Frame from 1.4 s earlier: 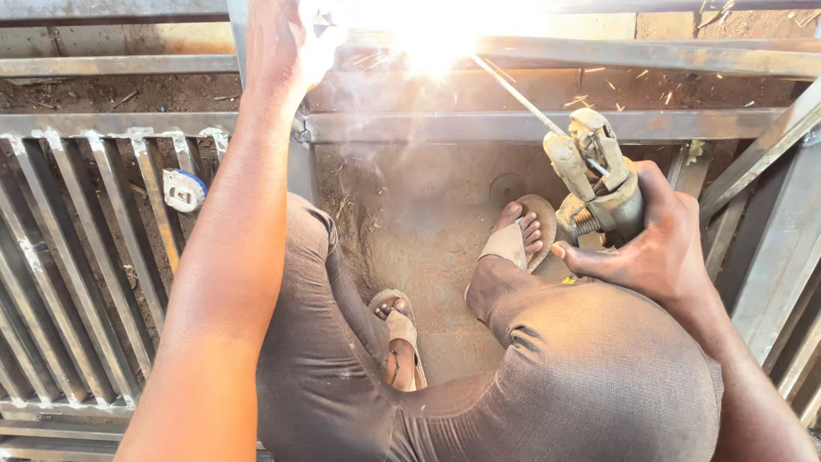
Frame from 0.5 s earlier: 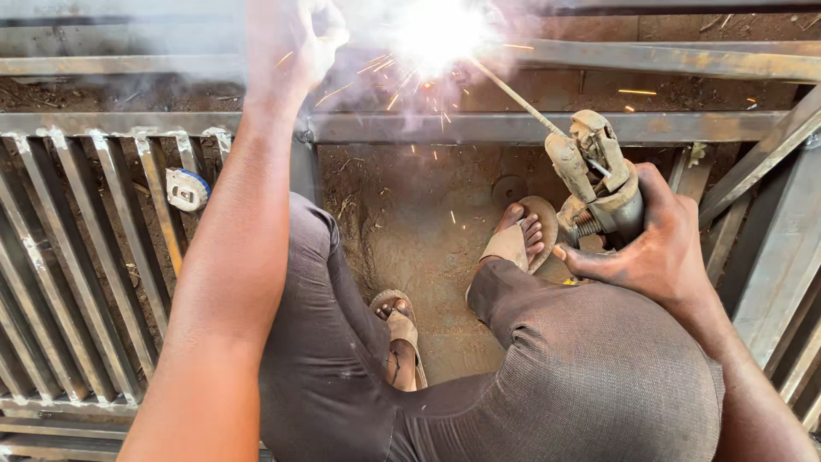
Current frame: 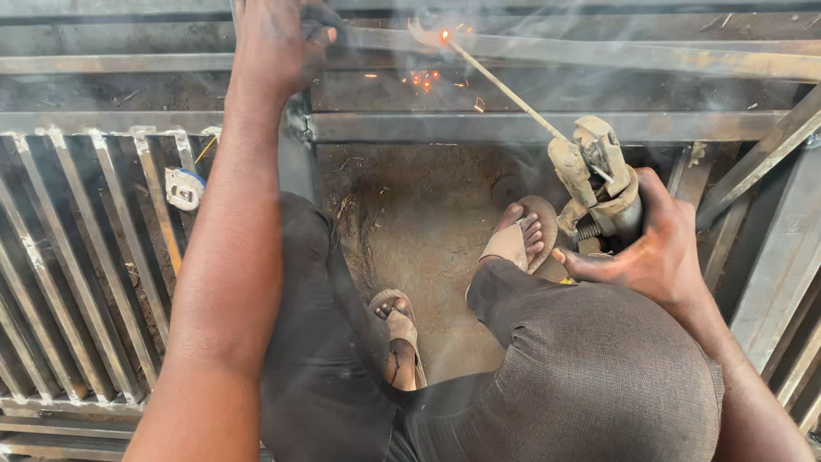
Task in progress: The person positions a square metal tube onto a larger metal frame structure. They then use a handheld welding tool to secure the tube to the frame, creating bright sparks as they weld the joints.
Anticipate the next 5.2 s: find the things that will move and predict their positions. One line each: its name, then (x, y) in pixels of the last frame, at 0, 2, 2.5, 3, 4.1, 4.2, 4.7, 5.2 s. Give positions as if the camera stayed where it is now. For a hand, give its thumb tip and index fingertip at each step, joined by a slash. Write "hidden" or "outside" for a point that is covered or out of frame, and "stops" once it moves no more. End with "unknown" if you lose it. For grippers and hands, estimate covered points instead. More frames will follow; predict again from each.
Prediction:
welding electrode holder with rod: (602, 184) (588, 200) (591, 200) (617, 200) (591, 199) (588, 200) (591, 195) (628, 204)
square metal tube: (571, 53) (574, 50) (581, 46) (570, 51) (570, 66) (571, 66) (571, 79) (512, 96)
left hand: (328, 36)/(328, 22) (338, 0)/(334, 8) outside (344, 12)/outside (357, 60)/(343, 24) (356, 60)/(343, 22) (356, 74)/(343, 44) (319, 41)/(301, 20)
right hand: (562, 251)/(604, 184) (557, 257)/(594, 185) (557, 258)/(594, 185) (566, 252)/(618, 180) (555, 256)/(597, 188) (553, 257)/(594, 188) (555, 253)/(596, 189) (578, 263)/(627, 192)

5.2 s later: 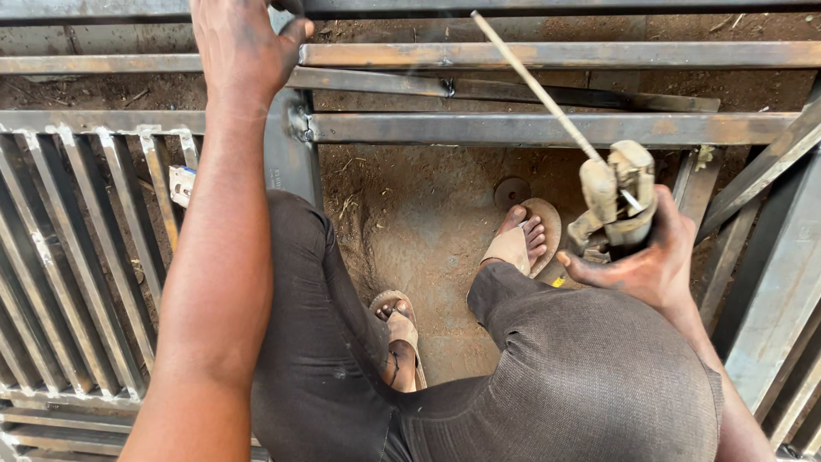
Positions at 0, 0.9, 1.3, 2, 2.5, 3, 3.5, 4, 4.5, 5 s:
welding electrode holder with rod: (618, 199) (654, 207) (654, 202) (487, 167) (417, 145) (373, 115) (317, 112) (298, 125) (283, 113) (287, 121)
square metal tube: (503, 91) (497, 75) (337, 82) (326, 98) (338, 79) outside (129, 28) outside stops
left hand: (308, 36)/(290, 15) (309, 56)/(300, 44) (171, 83)/(143, 32) (122, 109)/(137, 93) (182, 119)/(173, 101) (190, 133)/(167, 115) (257, 139)/(222, 133) (295, 215)/(331, 201) (248, 200)/(299, 192) (273, 204)/(318, 197)
right hand: (568, 258)/(617, 187) (584, 269)/(664, 197) (580, 268)/(680, 204) (479, 237)/(484, 150) (420, 218)/(413, 133) (366, 188)/(370, 91) (308, 184)/(325, 103) (284, 199)/(313, 130) (253, 187)/(291, 117) (265, 190)/(297, 127)

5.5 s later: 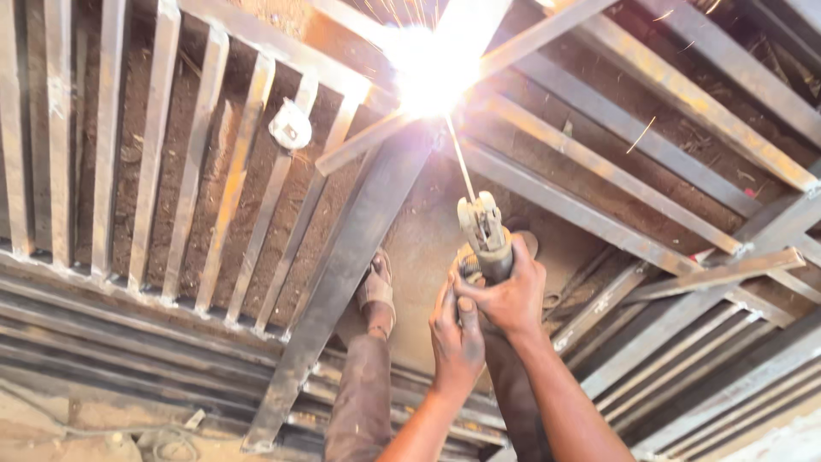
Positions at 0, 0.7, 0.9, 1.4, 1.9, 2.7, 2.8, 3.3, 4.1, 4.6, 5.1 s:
left hand: (468, 296)/(462, 270) (482, 290)/(459, 262) stops

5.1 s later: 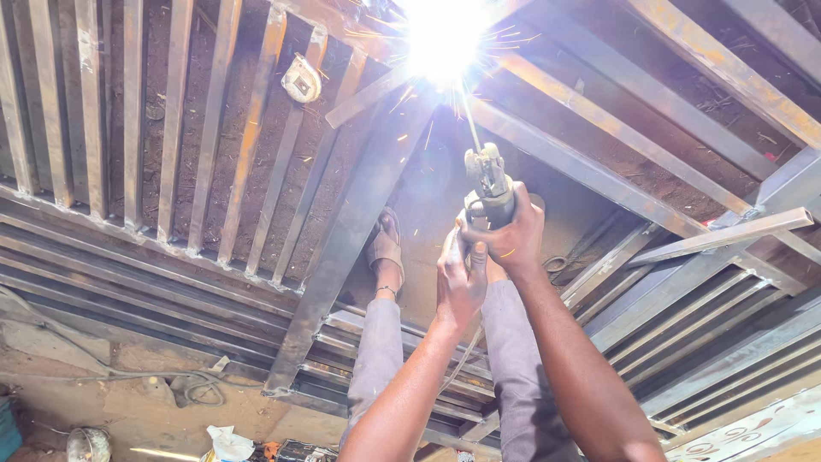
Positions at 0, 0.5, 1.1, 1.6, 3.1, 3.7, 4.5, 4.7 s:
welding electrode holder with rod: (489, 184) (487, 182) (488, 182) (519, 226) (476, 198) (480, 195) stops
left hand: (483, 242)/(465, 218) (481, 240)/(460, 217) (482, 241)/(459, 217) (368, 130)/(334, 99) (448, 255)/(445, 231) (454, 253)/(448, 229) stops
right hand: (462, 219)/(490, 184) (460, 219)/(489, 185) (460, 216)/(491, 189) (472, 246)/(510, 219) (449, 228)/(477, 201) (451, 225)/(480, 199) stops

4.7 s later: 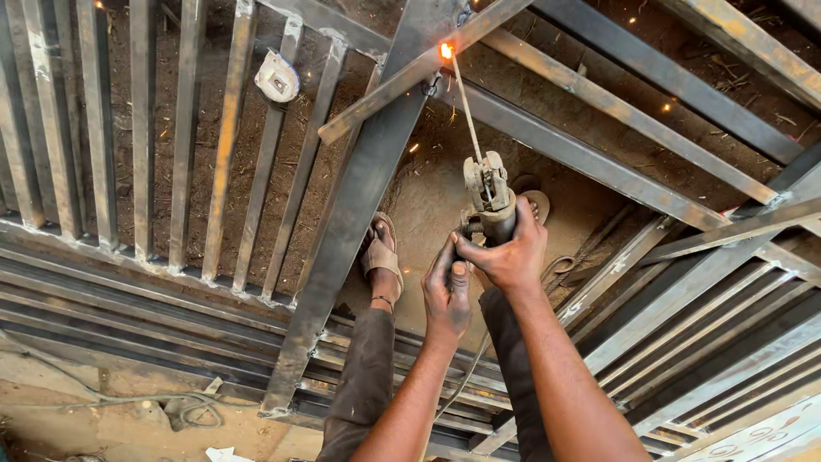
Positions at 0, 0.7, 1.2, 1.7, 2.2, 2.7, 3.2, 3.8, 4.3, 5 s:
welding electrode holder with rod: (489, 196) (490, 194) (509, 201) (505, 201) (490, 205) (487, 205) (492, 204) (510, 208) (499, 210) (507, 209)
square metal tube: (448, 49) (448, 49) (448, 49) (436, 67) (419, 82) (419, 82) (419, 82) (419, 82) (408, 86) (341, 68)
left hand: (462, 262)/(452, 233) (463, 261)/(451, 230) (406, 186)/(375, 160) (363, 133)/(342, 108) (432, 229)/(426, 196) (464, 267)/(452, 227) (468, 267)/(455, 228) (428, 236)/(411, 204) (344, 134)/(331, 115) (312, 99)/(296, 84)

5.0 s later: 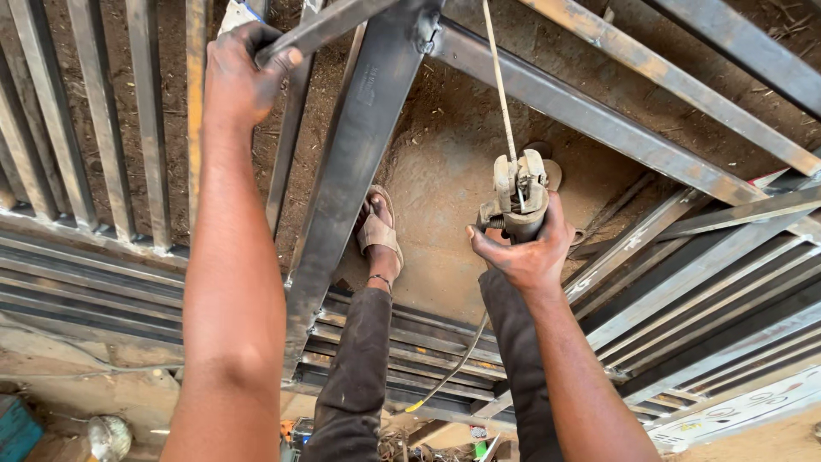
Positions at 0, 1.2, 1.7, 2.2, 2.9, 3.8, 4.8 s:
welding electrode holder with rod: (521, 195) (513, 187) (496, 185) (498, 185) (501, 184) (504, 179) (502, 177)
square metal tube: (327, 26) (402, 41) (409, 37) stops
left hand: (298, 62)/(278, 43) (307, 101)/(291, 70) (448, 250)/(448, 215) (467, 262)/(458, 223) (473, 260)/(459, 219) stops
right hand: (471, 227)/(515, 192) (468, 224)/(510, 182) (462, 223)/(502, 188) (464, 223)/(503, 183) (466, 219)/(506, 181) (468, 217)/(511, 174) (467, 216)/(508, 173)

